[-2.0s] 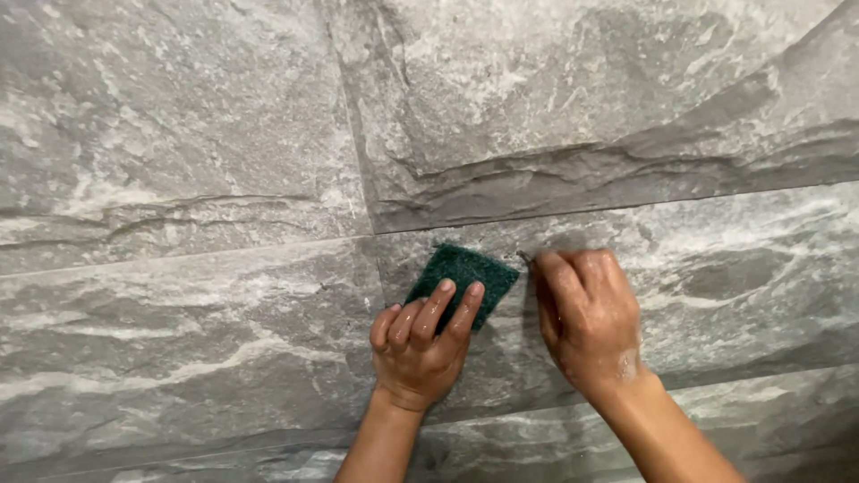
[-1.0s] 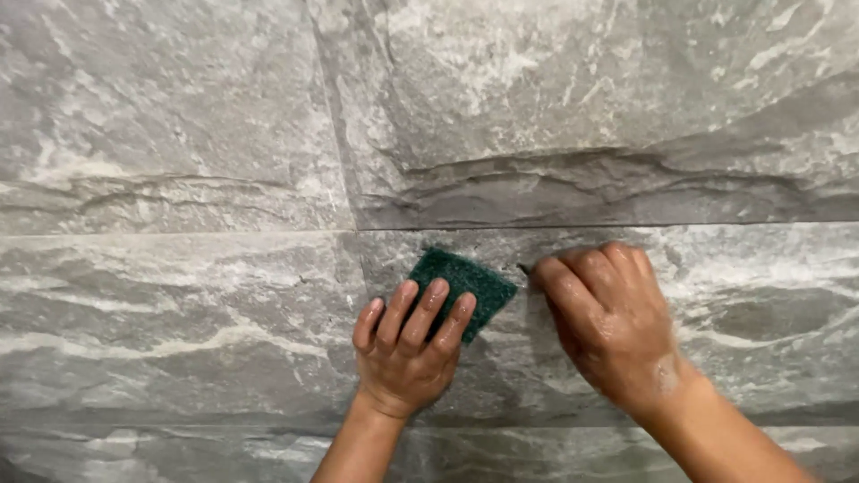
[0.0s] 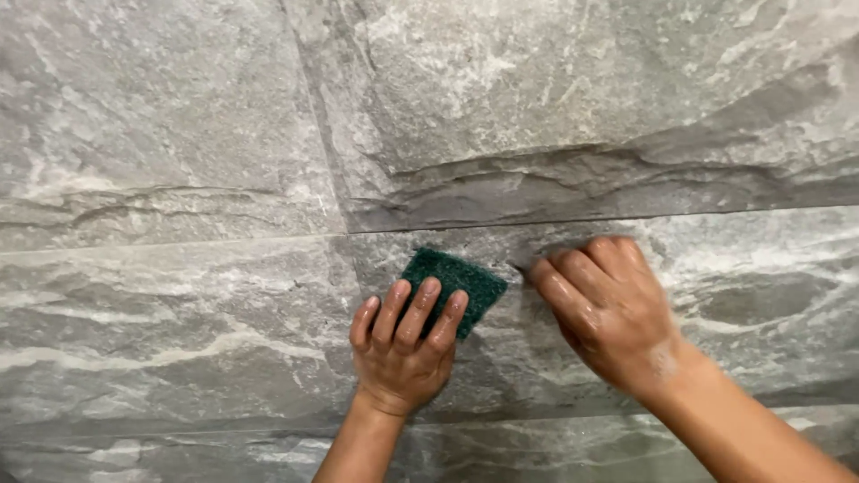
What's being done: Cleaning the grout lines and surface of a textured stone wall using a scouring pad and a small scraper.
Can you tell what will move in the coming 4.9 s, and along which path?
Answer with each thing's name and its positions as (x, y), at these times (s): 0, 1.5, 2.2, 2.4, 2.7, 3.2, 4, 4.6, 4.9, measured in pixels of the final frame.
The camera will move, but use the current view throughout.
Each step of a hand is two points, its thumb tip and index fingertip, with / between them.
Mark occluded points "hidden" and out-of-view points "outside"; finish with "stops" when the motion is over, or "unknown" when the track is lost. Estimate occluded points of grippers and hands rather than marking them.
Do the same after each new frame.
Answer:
small metal scraper blade: (519, 270) (522, 279) (513, 284) (508, 276) (509, 280) (502, 280) (485, 270) (499, 260) (486, 285)
left hand: (445, 320)/(465, 297) (444, 324)/(461, 299) (441, 326)/(457, 301) (438, 325)/(457, 301) (438, 324)/(455, 300) (432, 322)/(451, 300) (438, 325)/(450, 302) stops
right hand: (558, 296)/(538, 270) (551, 294)/(535, 277) (539, 298)/(526, 280) (536, 292)/(523, 277) (530, 293)/(519, 282) (522, 290)/(516, 285) (516, 290)/(506, 277) (512, 281)/(517, 268) (505, 294)/(504, 281)

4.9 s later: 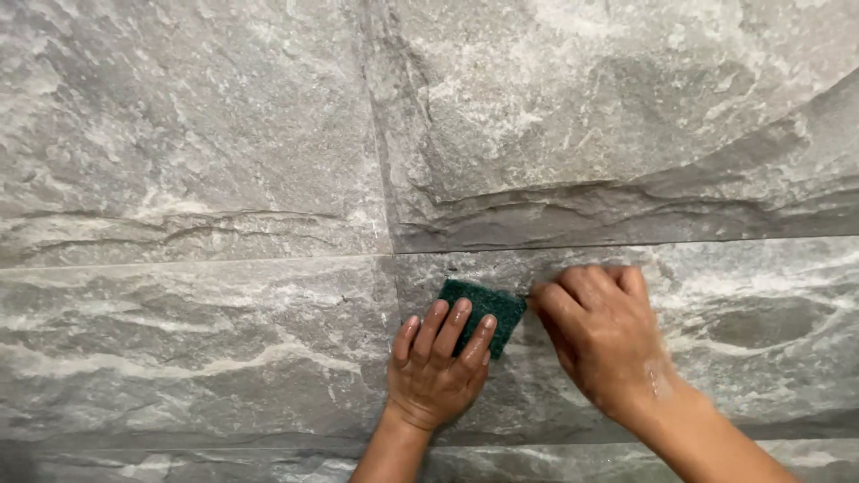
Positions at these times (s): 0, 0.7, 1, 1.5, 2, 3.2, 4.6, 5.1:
green scouring pad: (478, 318) (473, 314) (472, 312) (472, 308) (470, 313) (472, 306) (462, 303) (461, 305)
small metal scraper blade: (525, 298) (519, 279) (498, 263) (496, 263) (474, 256) (488, 247) hidden hidden
right hand: (541, 305)/(541, 293) (527, 293)/(528, 278) (518, 284)/(515, 273) (519, 285)/(515, 276) (483, 266)/(497, 268) (496, 252)/(512, 257) (467, 258)/(480, 267) (462, 262)/(475, 269)

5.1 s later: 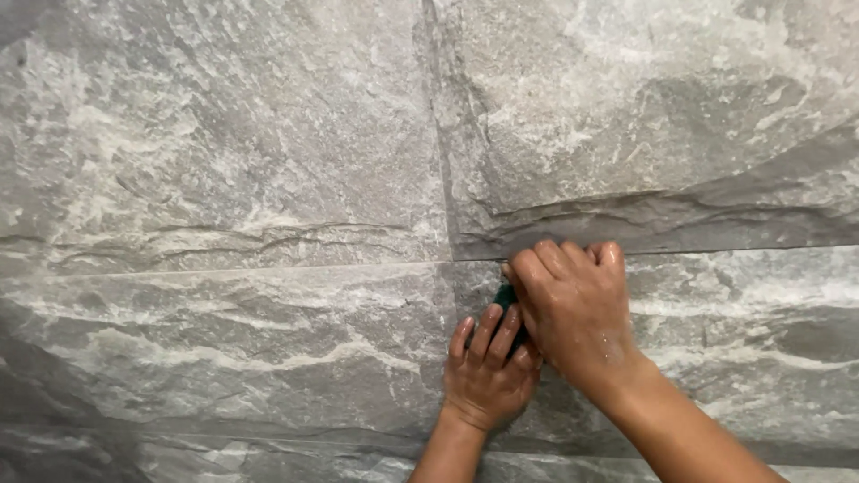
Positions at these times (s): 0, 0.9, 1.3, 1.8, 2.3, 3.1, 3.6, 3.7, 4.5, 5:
right hand: (512, 271)/(524, 278) (533, 291)/(531, 283) (535, 295)/(527, 282) (532, 280)/(552, 282) (530, 288)/(523, 280) (532, 294)/(521, 276) (534, 299)/(519, 279) (534, 298)/(520, 281) (526, 297)/(514, 284) (532, 298)/(510, 278)

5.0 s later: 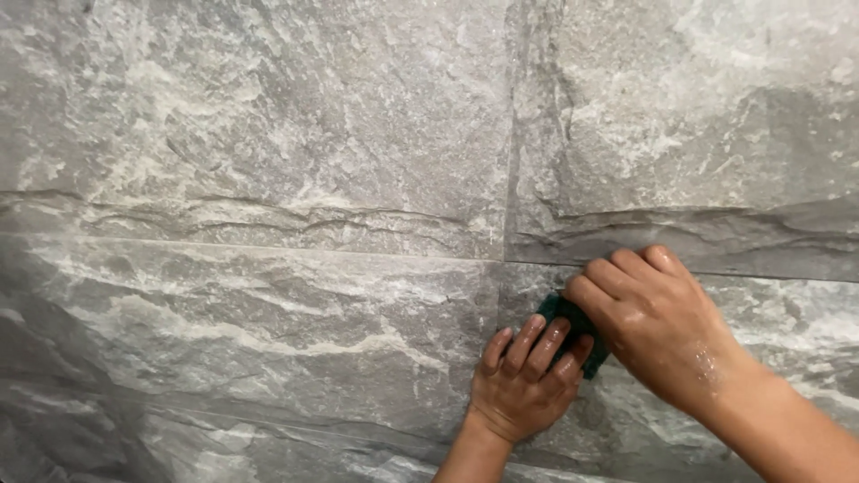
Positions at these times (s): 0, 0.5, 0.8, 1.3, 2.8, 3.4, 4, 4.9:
green scouring pad: (570, 334) (569, 337) (568, 341) (565, 335) (518, 310) (611, 294) (476, 311) (369, 305)
small metal scraper blade: hidden hidden hidden hidden (668, 300) (670, 283) (672, 269) (436, 307)
left hand: (575, 368)/(584, 342) (574, 374)/(583, 345) (572, 373)/(582, 346) (571, 367)/(580, 343) (558, 339)/(521, 291) (605, 328)/(577, 271) (482, 342)/(452, 296) (389, 338)/(370, 294)
right hand: (594, 313)/(573, 290) (590, 313)/(572, 296) (583, 312)/(570, 299) (584, 315)/(569, 296) (671, 297)/(689, 290) (660, 292)/(678, 288) (680, 282)/(683, 288) (440, 314)/(446, 322)

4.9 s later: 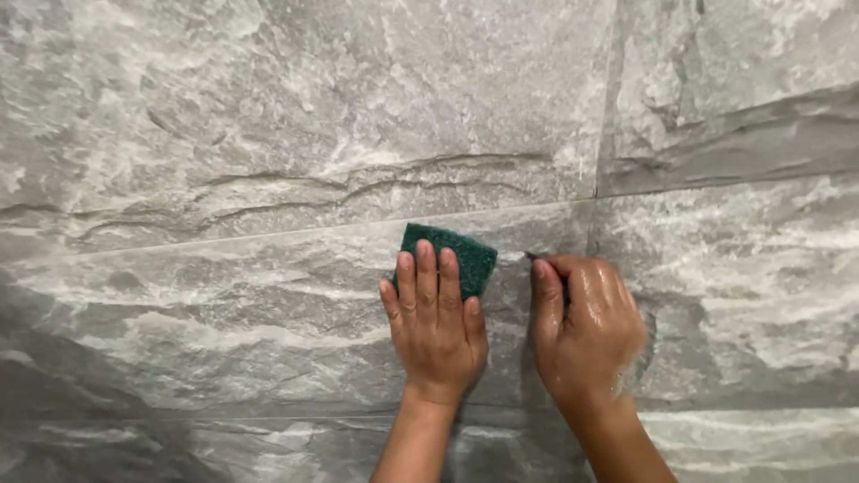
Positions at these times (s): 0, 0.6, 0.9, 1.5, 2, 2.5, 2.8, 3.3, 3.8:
green scouring pad: (444, 264) (442, 276) (443, 278) (443, 283) (441, 281) (442, 272) stops
small metal scraper blade: (532, 256) (521, 281) (526, 272) (524, 271) (526, 265) (529, 251) (528, 248) (530, 247) (533, 258)
left hand: (471, 297)/(444, 252) (470, 308)/(442, 263) (468, 311)/(441, 265) (468, 315)/(443, 269) (467, 313)/(442, 265) (466, 309)/(442, 261) (466, 304)/(442, 257) (472, 298)/(477, 263) (473, 298)/(475, 260)
right hand: (539, 263)/(546, 271) (530, 284)/(536, 287) (534, 278)/(540, 280) (531, 280)/(540, 279) (532, 274)/(545, 276) (557, 261)/(543, 248) (556, 258)/(545, 243) (557, 258)/(553, 252) (558, 273)/(554, 267)

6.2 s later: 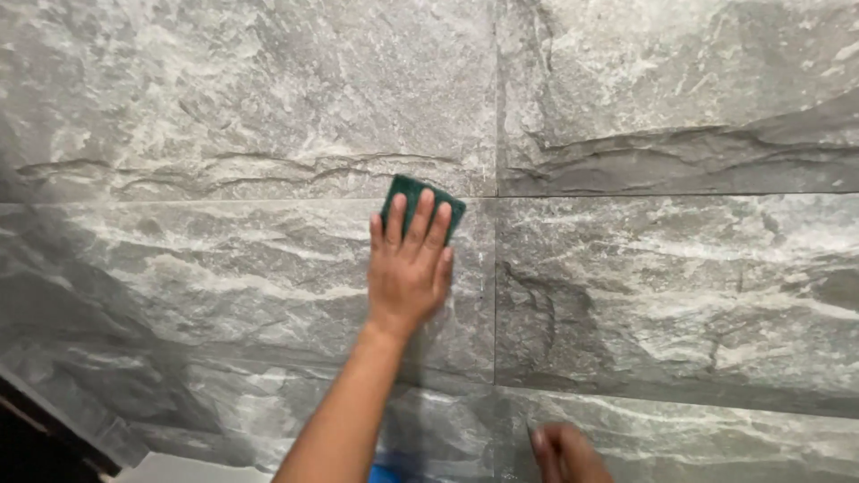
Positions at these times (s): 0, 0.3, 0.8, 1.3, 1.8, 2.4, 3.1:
green scouring pad: (421, 215) (427, 218) (432, 223) (430, 224) (431, 227) (435, 228) (441, 231)
small metal scraper blade: hidden (504, 298) (498, 302) (495, 301) (496, 307) (498, 318) (503, 321)
left hand: (451, 255)/(446, 216) (452, 252)/(453, 211) (453, 257)/(455, 218) (453, 260)/(455, 221) (455, 261)/(456, 222) (460, 265)/(460, 226) (465, 268)/(466, 228)

